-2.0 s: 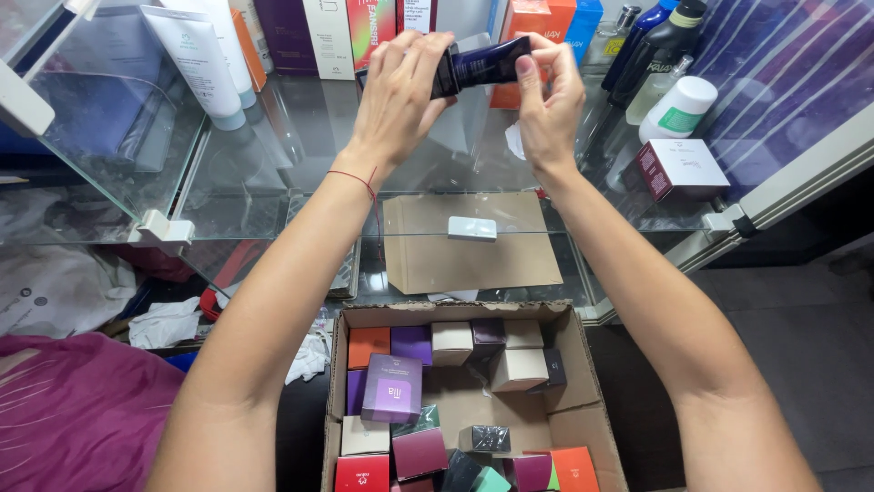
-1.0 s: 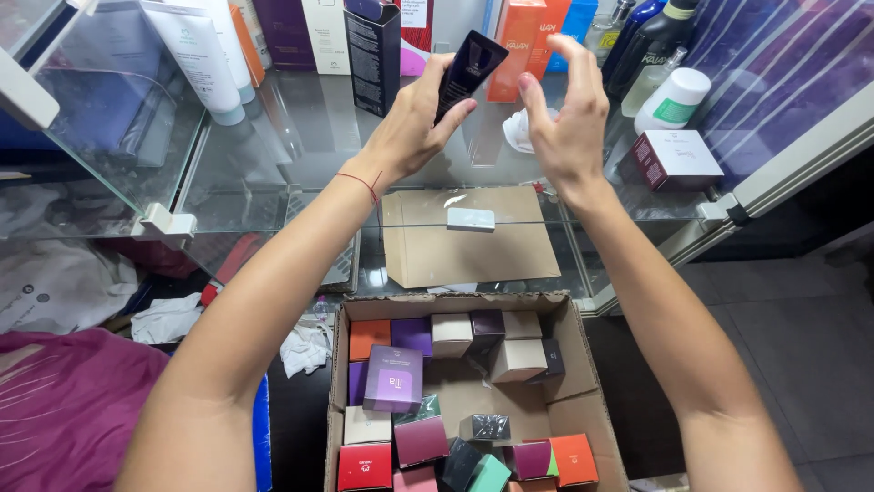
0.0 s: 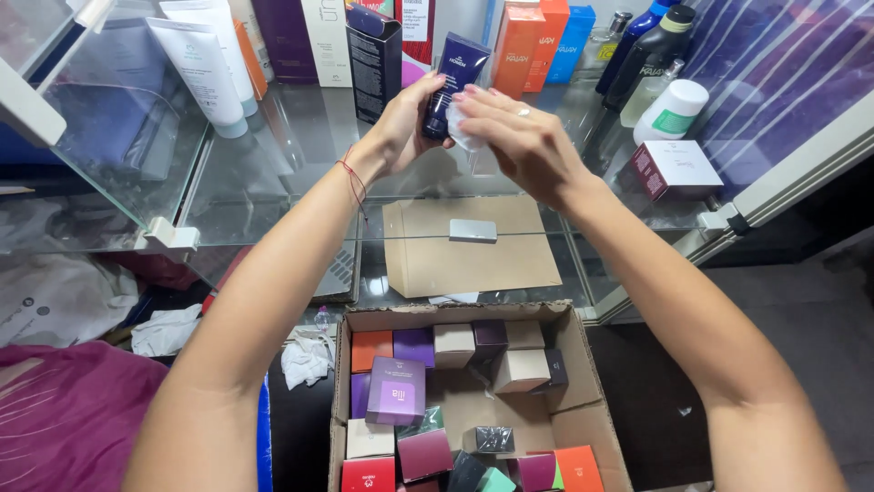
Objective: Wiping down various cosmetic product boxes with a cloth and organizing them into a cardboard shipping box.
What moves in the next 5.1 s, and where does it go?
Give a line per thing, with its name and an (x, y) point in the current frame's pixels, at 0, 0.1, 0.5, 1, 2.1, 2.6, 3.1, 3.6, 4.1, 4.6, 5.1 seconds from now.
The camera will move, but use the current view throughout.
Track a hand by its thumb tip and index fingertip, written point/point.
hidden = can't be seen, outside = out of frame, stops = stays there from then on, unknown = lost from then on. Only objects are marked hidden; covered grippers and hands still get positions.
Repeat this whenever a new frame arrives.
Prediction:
navy cosmetic tube: (453, 85) (454, 76) (446, 94) (454, 67) (456, 83) (443, 54) (452, 67) (490, 123) (474, 104) (483, 99) (497, 95)
navy Homem product box: (374, 68) (374, 68) (374, 68) (374, 68) (374, 68) (374, 68) (374, 68) (374, 68) (374, 68) (374, 68) (394, 53)
white wiping cloth: (463, 126) (441, 116) (468, 70) (437, 109) (454, 86) (452, 97) (489, 83) (459, 89) (487, 117) (469, 139) (469, 139)
left hand: (445, 78)/(460, 84) (427, 60)/(442, 67) (415, 48)/(466, 90) (387, 46)/(443, 57) (438, 56)/(476, 75) (439, 58)/(466, 69) (474, 94)/(453, 36) (475, 119)/(509, 95) (480, 109)/(486, 70) (493, 131)/(468, 43) (405, 68)/(389, 25)
right hand: (475, 131)/(461, 126) (469, 126)/(426, 124) (488, 94)/(456, 61) (459, 128)/(419, 117) (481, 104)/(438, 83) (465, 119)/(436, 102) (493, 110)/(476, 109) (484, 121)/(460, 110) (500, 108)/(514, 125) (452, 114)/(468, 74) (459, 105)/(486, 65)

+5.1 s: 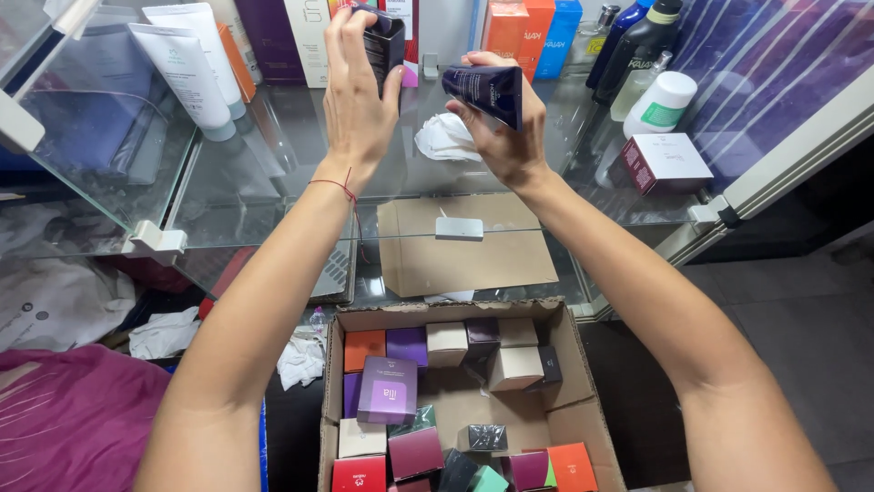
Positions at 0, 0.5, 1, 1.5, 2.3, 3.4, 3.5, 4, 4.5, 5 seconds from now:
navy cosmetic tube: (485, 92) (489, 101) (503, 76) (506, 64) (510, 50) hidden hidden hidden hidden hidden
navy Homem product box: (381, 52) (427, 91) (442, 83) (441, 85) (442, 88) (444, 84) (442, 82) (440, 84) (434, 84) (413, 76)
left hand: (394, 66)/(375, 23) (435, 109)/(454, 50) (431, 100)/(451, 55) (436, 105)/(453, 60) (447, 109)/(458, 57) (450, 105)/(456, 53) (451, 104)/(454, 51) (458, 97)/(452, 46) (457, 98)/(446, 43) (430, 79)/(402, 27)
right hand: (447, 103)/(472, 61) (452, 111)/(479, 65) (476, 79)/(496, 44) (469, 85)/(475, 56) (484, 69)/(552, 21) (487, 68)/(496, 38) (482, 73)/(486, 42) (457, 89)/(447, 73) (453, 95)/(444, 77) (432, 160)/(446, 139)

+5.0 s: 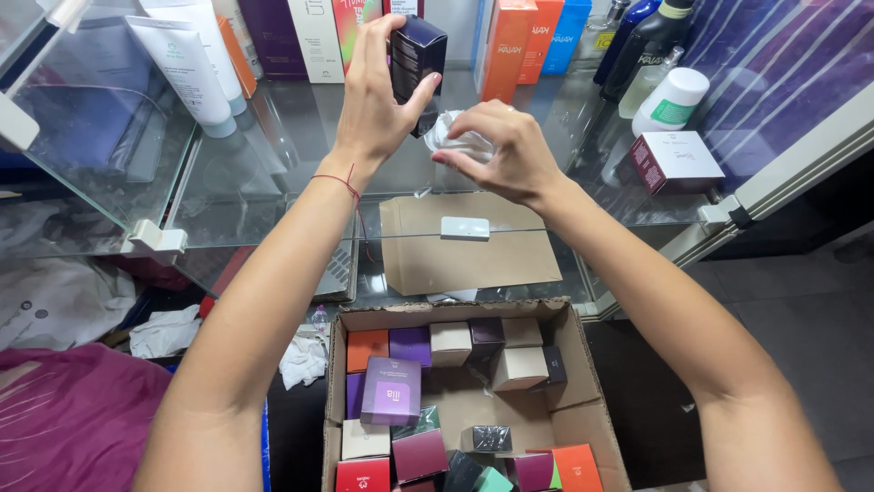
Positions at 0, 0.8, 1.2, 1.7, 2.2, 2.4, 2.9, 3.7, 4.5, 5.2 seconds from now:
navy Homem product box: (418, 71) (453, 98) (451, 103) (423, 73) (401, 56) (427, 58) (434, 85) (433, 93) (425, 56) (437, 49)
white wiping cloth: (457, 135) (460, 28) (447, 64) (419, 81) (407, 104) (406, 95) (470, 29) (456, 35) (460, 100) (454, 118)
left hand: (435, 73)/(407, 20) (471, 114)/(447, 85) (472, 107)/(452, 69) (381, 40)/(455, 57) (378, 18)/(434, 73) (401, 31)/(447, 87) (430, 53)/(456, 84) (423, 55)/(446, 92) (446, 74)/(417, 52) (458, 81)/(424, 43)
right hand: (437, 158)/(451, 136) (480, 40)/(459, 19) (478, 70)/(450, 62) (451, 111)/(406, 103) (438, 138)/(407, 127) (437, 127)/(401, 113) (476, 70)/(461, 37) (465, 77)/(445, 48) (458, 86)/(432, 73) (459, 97)/(458, 109)

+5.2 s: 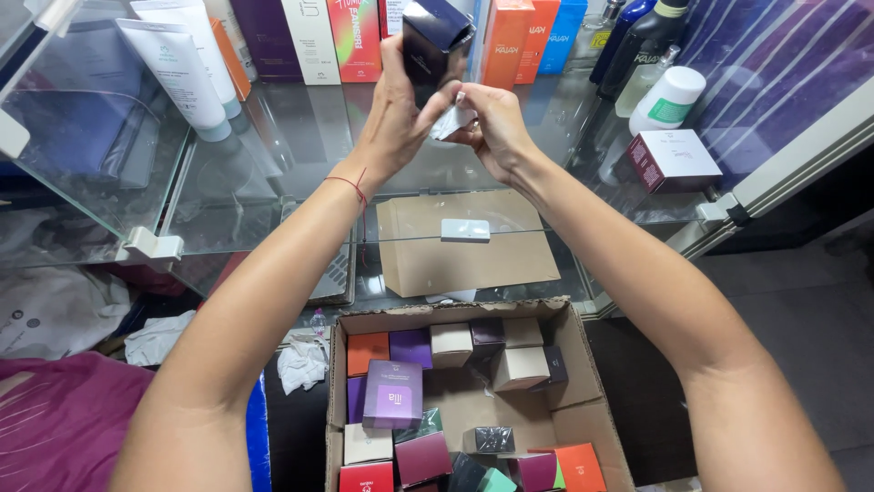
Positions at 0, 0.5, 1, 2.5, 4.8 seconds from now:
navy Homem product box: (434, 52) (390, 49) (450, 80) (463, 44) (447, 44)
white wiping cloth: (452, 120) (433, 157) (435, 173) stops
left hand: (456, 84)/(421, 45) (433, 69)/(360, 9) (455, 113)/(441, 40) (440, 114)/(419, 102) (434, 118)/(418, 109)
right hand: (457, 100)/(456, 111) (447, 114)/(425, 133) (439, 85)/(472, 31) (466, 20)/(475, 10) (463, 27)/outside

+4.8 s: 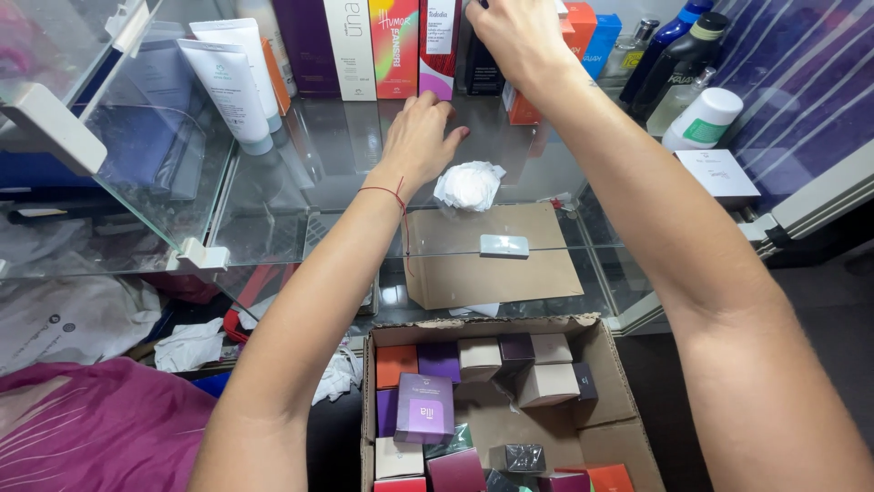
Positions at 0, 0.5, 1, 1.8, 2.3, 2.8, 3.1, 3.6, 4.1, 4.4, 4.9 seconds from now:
white wiping cloth: (468, 186) (468, 186) (475, 184) (500, 178) (520, 196) stops
tall plum perfume box: (515, 358) (515, 358) (515, 358) (515, 358) (515, 358) (511, 360) (509, 359) (514, 359) (593, 248) (514, 150) (476, 89)
left hand: (465, 129)/(448, 120) (456, 94)/(446, 94) (447, 106)/(438, 107) (442, 143)/(431, 154) (439, 143)/(430, 155) (440, 144)/(432, 155) (442, 145)/(435, 155) (444, 145)/(437, 157) (446, 125)/(437, 125) (513, 177)/(470, 89) (498, 104)/(468, 93)
right hand: (495, 42)/(484, 11) (467, 70)/(467, 27) (486, 189)/(469, 166) (504, 172)/(502, 168) (530, 232)/(526, 198) (510, 352)/(514, 337) (527, 389)/(510, 334) (540, 364)/(513, 328) (625, 252)/(634, 182) (542, 129)/(556, 90) (479, 218)/(478, 169)

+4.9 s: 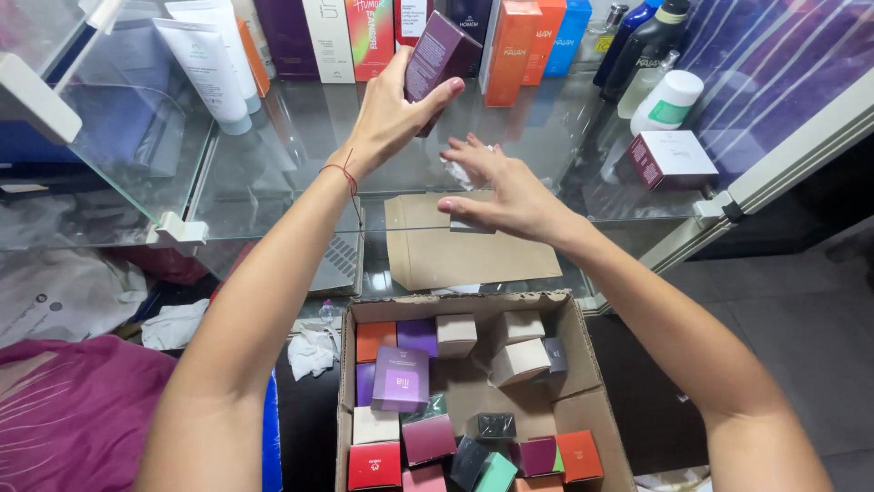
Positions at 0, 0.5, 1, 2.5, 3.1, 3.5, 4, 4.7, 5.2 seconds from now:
white wiping cloth: (463, 168) (467, 122) (416, 104) (482, 33) (415, 96) (452, 45) (417, 97) (487, 14) (458, 60)
tall plum perfume box: (437, 68) (432, 73) (420, 55) (437, 71) (429, 49) (439, 85) (429, 46) (437, 74) (428, 59)
left hand: (459, 83)/(434, 73) (430, 49)/(441, 83) (364, 28)/(427, 47) (444, 56)/(445, 72) (405, 24)/(448, 57) (427, 41)/(463, 69) (405, 20)/(448, 47) (448, 65)/(451, 53) (454, 62)/(431, 49)
right hand: (444, 196)/(446, 149) (488, 135)/(464, 119) (428, 120)/(398, 113) (499, 50)/(483, 20) (435, 115)/(402, 99) (476, 62)/(452, 34) (436, 118)/(409, 99) (502, 44)/(496, 6) (462, 72)/(449, 33)

